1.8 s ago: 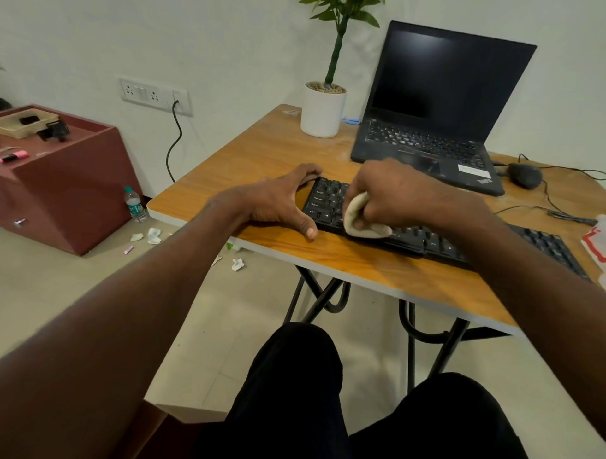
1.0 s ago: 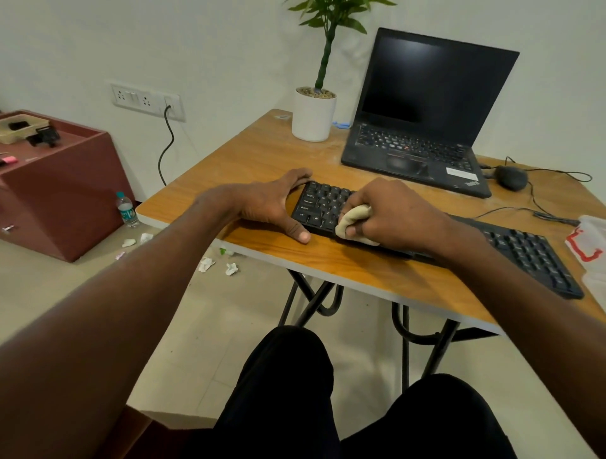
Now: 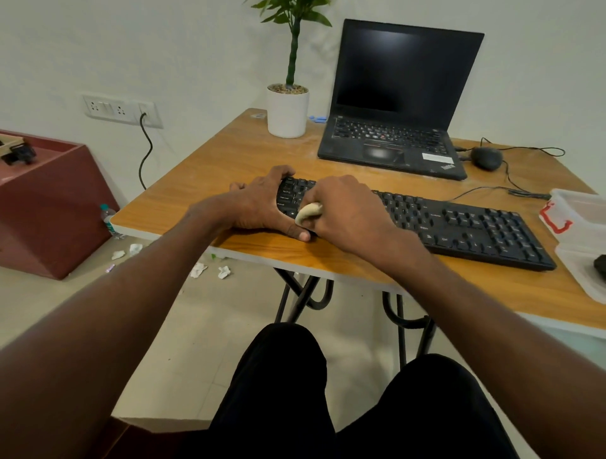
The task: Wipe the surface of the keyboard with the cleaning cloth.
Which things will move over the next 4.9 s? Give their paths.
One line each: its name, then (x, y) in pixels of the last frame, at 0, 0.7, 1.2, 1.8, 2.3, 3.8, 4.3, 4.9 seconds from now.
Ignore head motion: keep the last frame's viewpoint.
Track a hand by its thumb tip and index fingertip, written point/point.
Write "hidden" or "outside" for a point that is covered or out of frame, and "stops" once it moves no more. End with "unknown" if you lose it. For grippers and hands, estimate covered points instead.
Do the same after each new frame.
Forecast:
beige cleaning cloth: (309, 212) (339, 201) (360, 213) (392, 215) (370, 207) (422, 214) (414, 213) (406, 215)
left hand: (311, 234)/(296, 176) (310, 234)/(297, 178) (310, 235)/(296, 180) (309, 235)/(296, 179) (362, 246)/(342, 181) (382, 230)/(356, 215) (384, 243)/(364, 212) (383, 242)/(367, 212)
right hand: (301, 225)/(297, 214) (344, 208)/(334, 201) (366, 218)/(357, 211) (399, 209)/(391, 198) (372, 213)/(369, 203) (418, 222)/(406, 208) (401, 217)/(395, 203) (403, 227)/(388, 215)

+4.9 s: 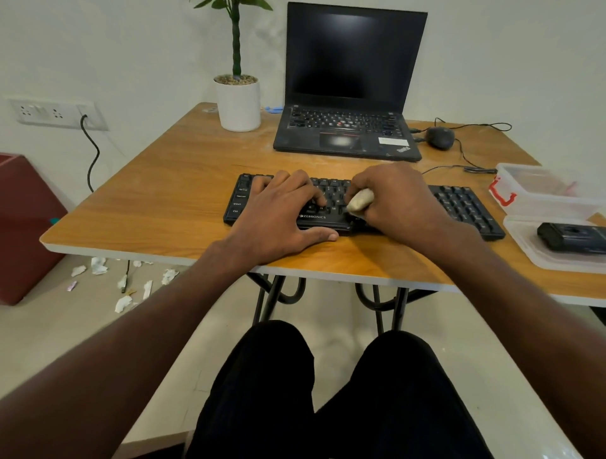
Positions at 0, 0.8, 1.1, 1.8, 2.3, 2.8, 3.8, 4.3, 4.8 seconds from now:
beige cleaning cloth: (360, 202) (365, 208) (368, 197) (366, 205) (376, 202) (378, 218) (390, 222) (410, 213) (394, 219)
left hand: (338, 231)/(323, 203) (337, 232)/(330, 205) (336, 232)/(333, 211) (333, 232)/(331, 212) (334, 231)/(330, 213) (335, 229)/(342, 207) (351, 228)/(341, 213) stops
right hand: (358, 214)/(342, 204) (360, 203)/(348, 191) (375, 193)/(357, 179) (373, 210)/(353, 197) (377, 205)/(360, 194) (387, 225)/(369, 201) (390, 240)/(383, 200) (411, 229)/(407, 192) (390, 239)/(385, 198)

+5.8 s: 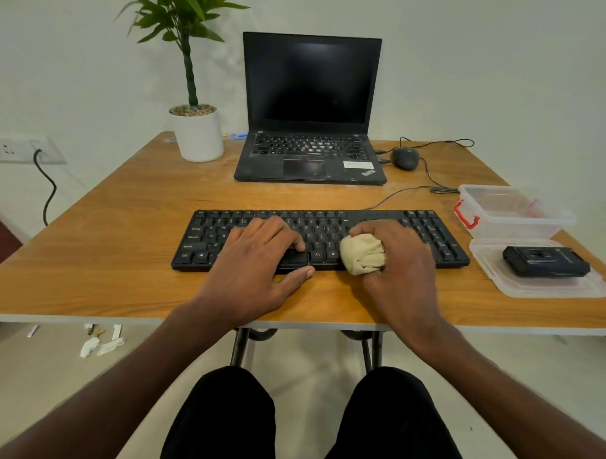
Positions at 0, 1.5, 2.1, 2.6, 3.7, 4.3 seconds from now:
beige cleaning cloth: (363, 254) (396, 235) (392, 252) (412, 230) (399, 242) (409, 238)
left hand: (310, 268)/(300, 247) (343, 264)/(337, 245) (341, 264)/(343, 237) stops
right hand: (357, 272)/(348, 238) (395, 243)/(382, 229) (395, 268)/(378, 254) (419, 239)/(417, 223) (418, 239)/(404, 223) (413, 251)/(419, 230)

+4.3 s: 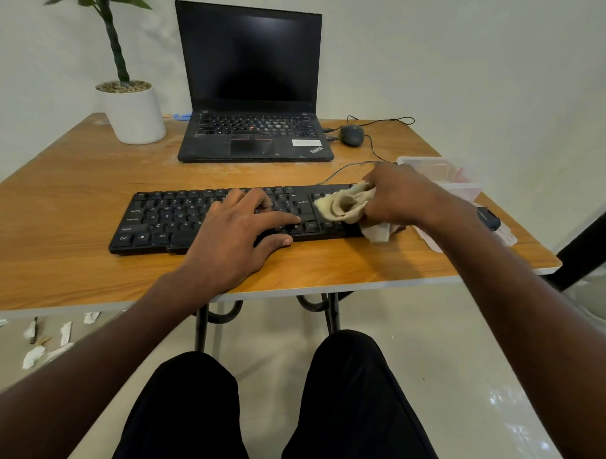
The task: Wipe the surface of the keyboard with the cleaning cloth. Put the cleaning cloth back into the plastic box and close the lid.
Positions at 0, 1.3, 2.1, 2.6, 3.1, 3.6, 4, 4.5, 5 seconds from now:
beige cleaning cloth: (350, 205) (326, 214) (330, 231) (331, 199) (438, 150) (449, 170) (443, 185) (451, 175) (451, 175)
left hand: (287, 234)/(293, 210) (287, 199)/(298, 197) (315, 197)/(321, 198) (303, 185)/(303, 180) (399, 154)/(394, 143) (425, 168)/(418, 157) (435, 170)/(413, 176) (437, 205)/(425, 182) (286, 201)/(271, 184)
right hand: (355, 218)/(359, 198) (321, 207)/(314, 208) (327, 216)/(348, 183) (343, 210)/(348, 198) (466, 148)/(478, 136) (466, 168)/(455, 166) (453, 179)/(442, 184) (472, 177)/(461, 178) (333, 217)/(334, 193)

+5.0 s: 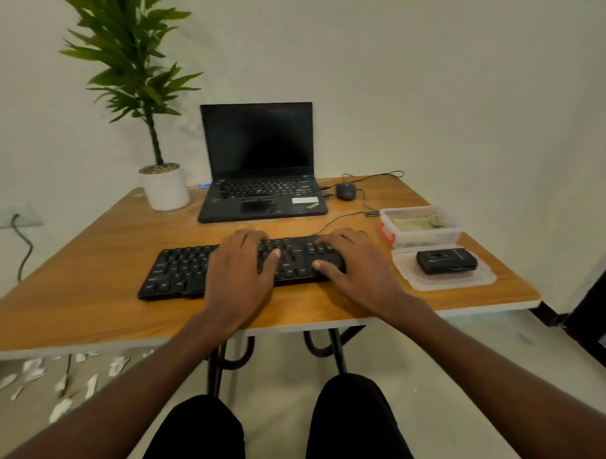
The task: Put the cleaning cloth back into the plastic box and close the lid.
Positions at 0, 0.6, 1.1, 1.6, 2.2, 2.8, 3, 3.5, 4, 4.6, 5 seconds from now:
black keyboard: (260, 262) (262, 239) (263, 231) (254, 232) stops
small black device: (446, 260) (446, 260) (446, 260) (446, 260) (446, 216) (440, 220) stops
clear plastic lid: (443, 273) (443, 273) (443, 273) (443, 273) (443, 273) (443, 273) (445, 268) (442, 221) (421, 211) (420, 218) (423, 221)
left hand: (277, 251)/(267, 237) (223, 253)/(203, 256) (213, 244)/(205, 242) (353, 227)/(350, 217) (409, 245)/(398, 220) (403, 233)/(386, 249) (411, 243)/(385, 264) (396, 213)/(394, 217) (387, 229)/(384, 214) (394, 233)/(384, 212) (394, 244)/(380, 209)
right hand: (318, 263)/(320, 242) (298, 247)/(305, 242) (303, 242)/(302, 238) (434, 237)/(417, 237) (443, 231)/(438, 208) (454, 199)/(448, 198) (478, 254)/(487, 254) (497, 209)/(497, 195) (472, 222)/(461, 211) (448, 221)/(440, 216) (450, 221)/(450, 219)

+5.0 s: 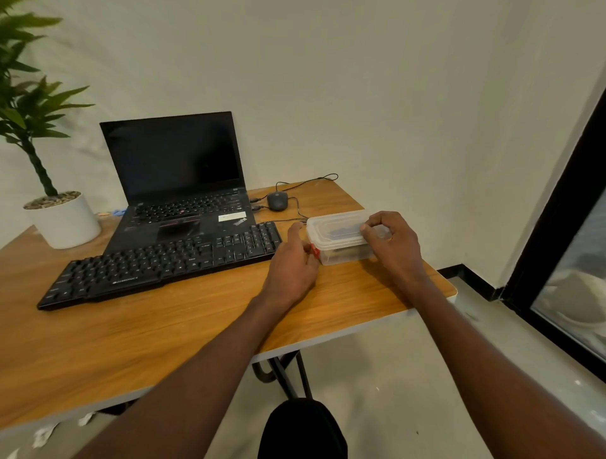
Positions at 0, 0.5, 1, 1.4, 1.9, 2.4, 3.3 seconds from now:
clear plastic lid: (343, 228) (343, 229) (343, 232) (341, 231) (344, 231) (337, 233) (343, 209)
clear plastic box with red latches: (343, 243) (343, 245) (345, 248) (343, 245) (345, 246) (340, 248) (344, 223)
left hand: (318, 255)/(300, 220) (314, 254)/(283, 214) (324, 238)/(309, 217) (340, 251)/(317, 236) (333, 255)/(318, 234) (330, 253)/(313, 233) (328, 230)/(310, 215)
right hand: (366, 225)/(367, 224) (366, 228)/(363, 227) (361, 230)/(363, 226) (388, 214)/(379, 223) (375, 220)/(392, 210) (377, 226)/(386, 217) (373, 206)/(383, 199)

